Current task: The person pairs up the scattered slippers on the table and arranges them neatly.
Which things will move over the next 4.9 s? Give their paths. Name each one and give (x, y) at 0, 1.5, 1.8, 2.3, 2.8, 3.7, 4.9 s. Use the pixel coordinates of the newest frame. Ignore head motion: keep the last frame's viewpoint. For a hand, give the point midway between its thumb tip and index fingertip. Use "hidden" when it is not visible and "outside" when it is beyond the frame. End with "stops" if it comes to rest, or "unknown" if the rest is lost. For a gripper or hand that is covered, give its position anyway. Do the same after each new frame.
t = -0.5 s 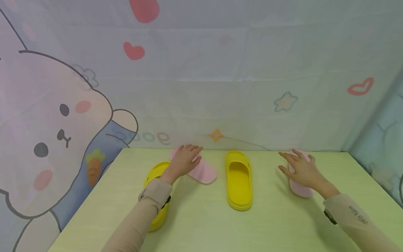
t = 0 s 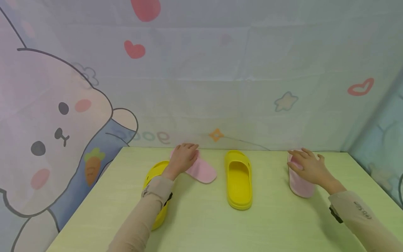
pink slipper: (195, 166) (195, 166) (196, 168) (202, 174) (202, 176) (205, 190) (211, 210)
pink slipper: (302, 174) (301, 174) (301, 174) (301, 175) (302, 178) (303, 182) (301, 202)
left hand: (197, 148) (191, 159) (193, 162) (198, 162) (199, 162) (203, 174) (207, 188)
right hand: (281, 156) (289, 158) (287, 159) (287, 160) (288, 161) (287, 165) (287, 182)

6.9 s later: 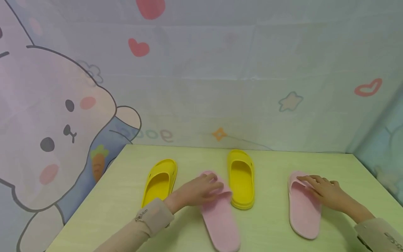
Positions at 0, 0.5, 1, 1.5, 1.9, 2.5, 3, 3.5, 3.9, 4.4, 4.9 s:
pink slipper: (219, 211) (233, 213) (250, 217) (267, 217) (274, 219) (279, 221) (278, 219) (277, 221) (277, 221) (276, 218) (274, 208)
pink slipper: (305, 204) (304, 206) (309, 213) (315, 220) (315, 222) (315, 222) (313, 220) (314, 221) (313, 221) (312, 219) (309, 211)
left hand: (216, 188) (230, 192) (249, 196) (267, 198) (274, 198) (277, 200) (276, 213) (275, 241) (272, 249) (272, 248) (269, 232)
right hand: (295, 180) (295, 181) (299, 186) (301, 191) (302, 194) (300, 194) (298, 207) (304, 241) (305, 247) (305, 244) (303, 234)

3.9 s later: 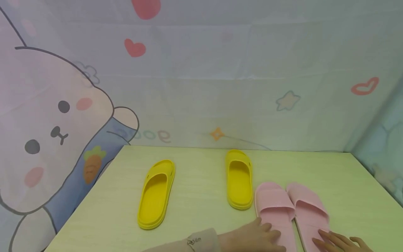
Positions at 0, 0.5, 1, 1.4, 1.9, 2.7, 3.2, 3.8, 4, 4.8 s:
pink slipper: (276, 220) (274, 218) (273, 207) (270, 199) (269, 193) stops
pink slipper: (312, 220) (310, 218) (307, 211) (303, 202) (300, 196) stops
left hand: (271, 250) (271, 248) (267, 232) (267, 222) (264, 214) (260, 215) (242, 210) (202, 189) (192, 183) (171, 170)
right hand: (304, 246) (304, 244) (302, 233) (297, 221) (294, 214) (291, 212) (278, 207) (257, 185) (251, 180) (232, 160)

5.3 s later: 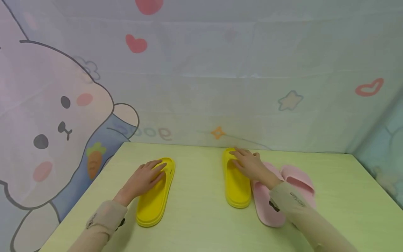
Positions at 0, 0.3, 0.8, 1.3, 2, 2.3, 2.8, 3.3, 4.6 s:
yellow slipper: (156, 192) (156, 192) (156, 191) (156, 191) (169, 192) (181, 192) (182, 192) (183, 192) (204, 190)
yellow slipper: (237, 178) (237, 177) (237, 178) (237, 179) (235, 185) (236, 187) (235, 187) (235, 188) (236, 192)
left hand: (166, 168) (167, 172) (167, 175) (168, 176) (180, 177) (192, 177) (188, 179) (188, 184) (210, 181)
right hand: (228, 155) (228, 157) (228, 160) (228, 163) (227, 168) (228, 169) (228, 169) (228, 172) (228, 177)

